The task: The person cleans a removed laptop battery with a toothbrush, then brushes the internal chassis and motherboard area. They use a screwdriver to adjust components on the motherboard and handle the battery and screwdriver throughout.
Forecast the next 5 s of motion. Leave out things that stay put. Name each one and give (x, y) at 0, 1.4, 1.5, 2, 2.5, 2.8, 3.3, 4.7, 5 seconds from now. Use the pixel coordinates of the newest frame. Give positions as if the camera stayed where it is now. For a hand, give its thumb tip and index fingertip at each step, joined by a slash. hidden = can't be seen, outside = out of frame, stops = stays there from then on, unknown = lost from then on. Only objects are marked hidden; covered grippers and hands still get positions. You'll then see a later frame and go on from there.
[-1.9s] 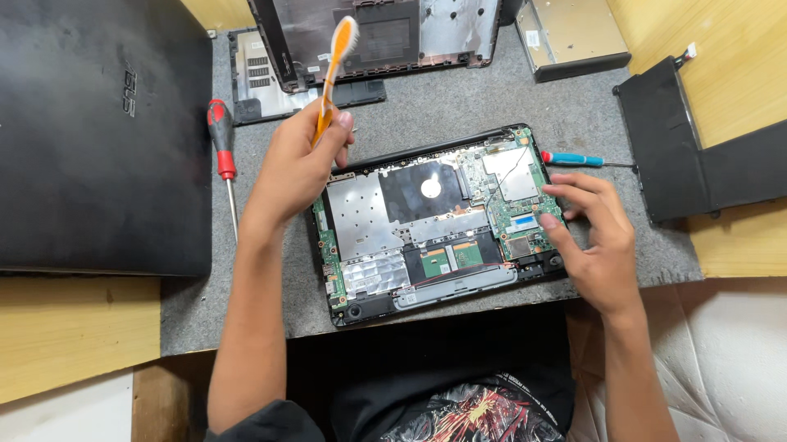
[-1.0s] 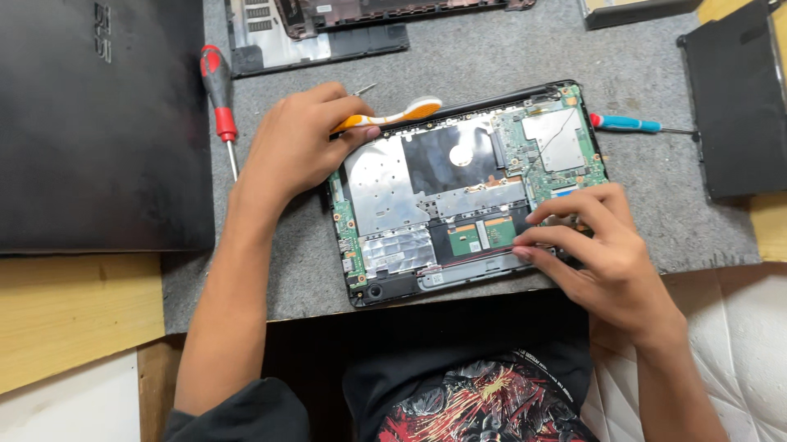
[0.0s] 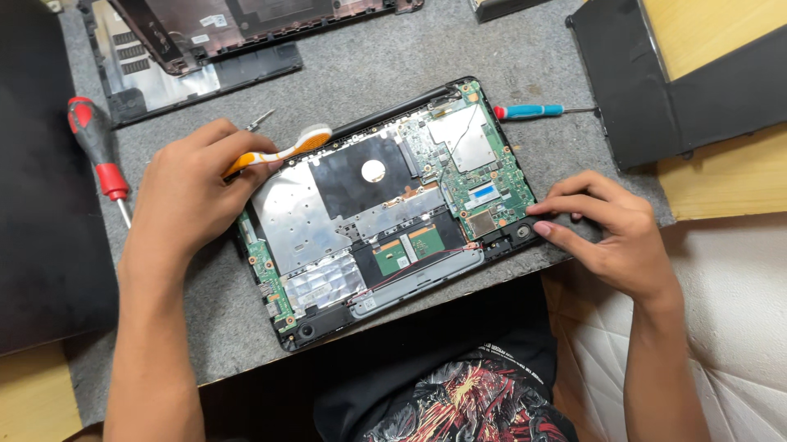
orange and white toothbrush: (248, 160) (262, 159) (262, 158) (265, 160) (269, 160) (268, 160) (273, 159) (264, 162) (265, 162)
right hand: (539, 232)/(535, 214) (549, 227)/(550, 218) (548, 225)/(551, 217) (546, 235)/(544, 219) (536, 238)/(539, 233) (533, 242)/(534, 233) (526, 242)/(530, 235) (582, 221)/(582, 207) (539, 241)/(541, 228)

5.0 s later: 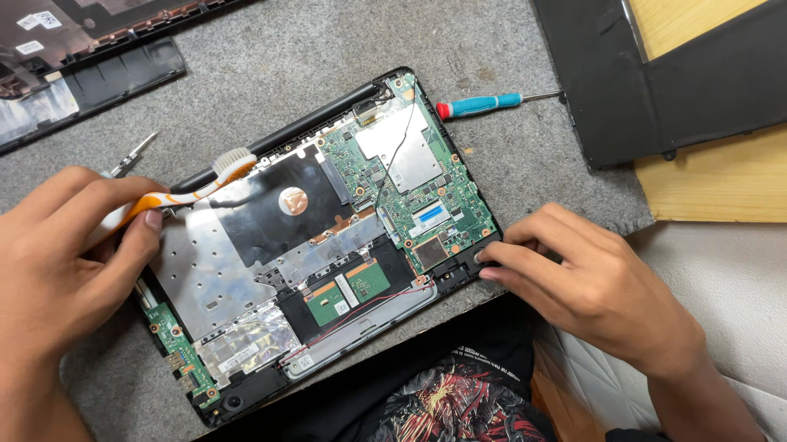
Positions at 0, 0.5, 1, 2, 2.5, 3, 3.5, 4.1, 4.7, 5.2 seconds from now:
orange and white toothbrush: (149, 201) (153, 206) (155, 204) (158, 203) (158, 203) (160, 201) (162, 198) stops

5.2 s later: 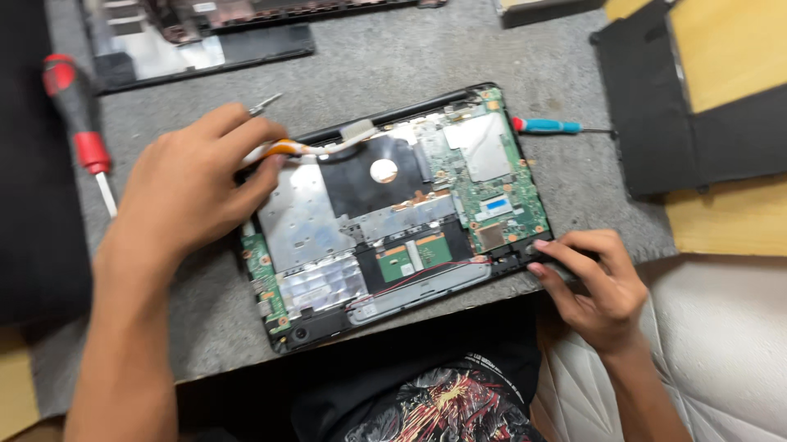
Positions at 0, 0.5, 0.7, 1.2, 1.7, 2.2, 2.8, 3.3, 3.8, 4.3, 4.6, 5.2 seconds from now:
right hand: (538, 269)/(545, 250) (553, 259)/(560, 239) (553, 260)/(553, 241) (536, 266)/(533, 230) (515, 288)/(517, 246) (332, 345)/(330, 314) (310, 356)/(302, 319) (312, 356)/(306, 315) (424, 308)/(417, 273) (541, 271)/(536, 235) (540, 265)/(540, 235) (545, 270)/(555, 234)

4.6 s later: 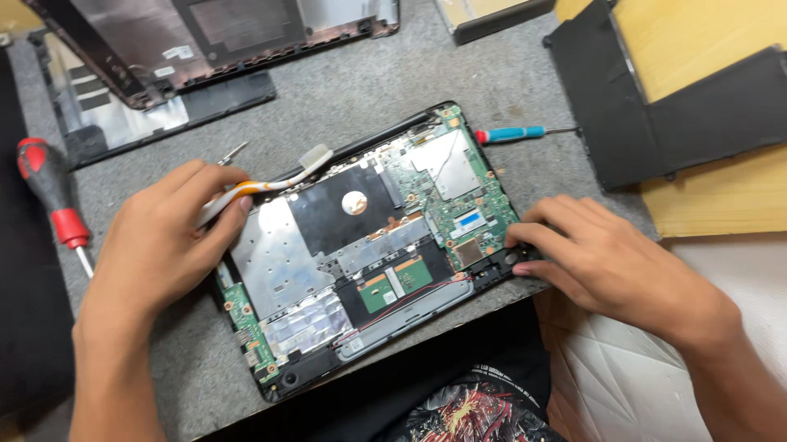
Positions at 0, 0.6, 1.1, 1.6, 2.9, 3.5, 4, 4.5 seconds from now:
orange and white toothbrush: (246, 188) (241, 189) (241, 186) (241, 186) (431, 340) (419, 336) (393, 367) (407, 365)
left hand: (244, 211)/(248, 196) (240, 213)/(243, 196) (240, 207)/(241, 194) (240, 206)/(245, 194) (427, 372)/(421, 367) (405, 382)/(415, 351) (372, 405)/(382, 373) (401, 393)/(407, 373)
right hand: (520, 278)/(515, 247) (526, 282)/(530, 245) (537, 275)/(543, 262) (538, 270)/(539, 258) (518, 280)/(519, 242) (521, 277)/(518, 246) (520, 279)/(519, 249) (513, 281)/(516, 249)

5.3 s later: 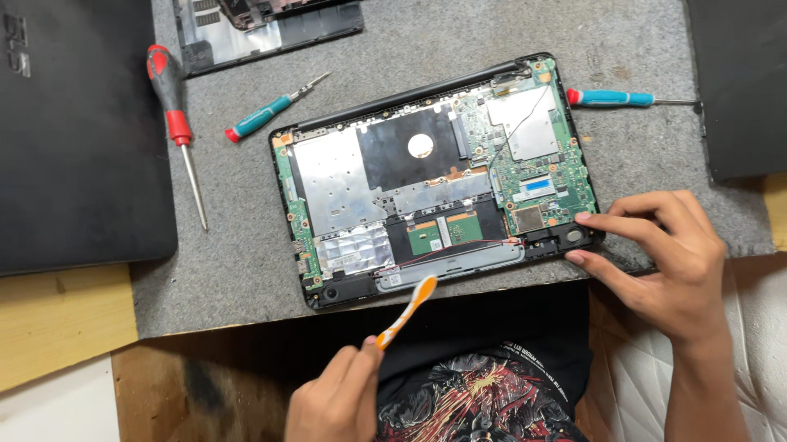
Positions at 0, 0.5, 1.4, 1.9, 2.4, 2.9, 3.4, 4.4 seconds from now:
orange and white toothbrush: (381, 341) (329, 358) (419, 325) (384, 355) (226, 265) (241, 219) (241, 226) (241, 226)
teal precision screwdriver with red cap: (273, 109) (273, 109) (273, 109) (273, 109) (273, 109) (273, 109) (242, 73) (321, 244)
left hand: (373, 367)/(379, 347) (316, 381)/(324, 373) (407, 348)/(414, 335) (380, 377)/(382, 359) (228, 302)/(214, 296) (225, 260)/(233, 245) (241, 100)/(227, 86) (318, 272)/(300, 263)
right hand: (573, 251)/(588, 223) (573, 256)/(590, 227) (573, 256)/(589, 225) (573, 250)/(587, 222) (568, 247)/(583, 211) (575, 250)/(588, 218) (572, 245)/(583, 218) (620, 235)/(621, 237)

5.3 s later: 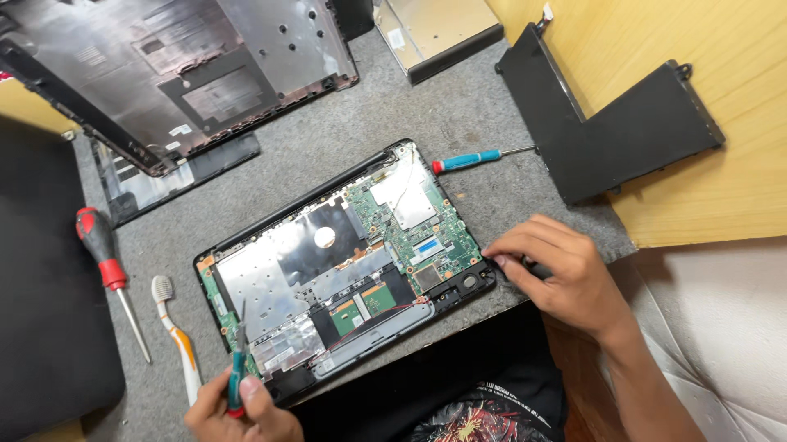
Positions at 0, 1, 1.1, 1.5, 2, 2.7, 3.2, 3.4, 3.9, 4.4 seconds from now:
teal precision screwdriver with red cap: (239, 363) (347, 335) (339, 340) (347, 320) (346, 260) (362, 277) (356, 270) (346, 274) (343, 266) (331, 266)
left hand: (247, 388)/(230, 383) (331, 363)/(326, 346) (321, 367)/(317, 351) (343, 342)/(340, 323) (356, 264)/(355, 265) (360, 284)/(360, 285) (353, 275)/(354, 278) (346, 271)/(340, 282) (338, 267)/(334, 275) (322, 261)/(321, 277)
right hand: (499, 262)/(492, 262) (491, 295)/(490, 258) (485, 294)/(489, 257) (471, 294)/(471, 269) (466, 299)/(468, 270) (466, 300)/(471, 269) (468, 313)/(479, 268) (468, 312)/(480, 269) stops

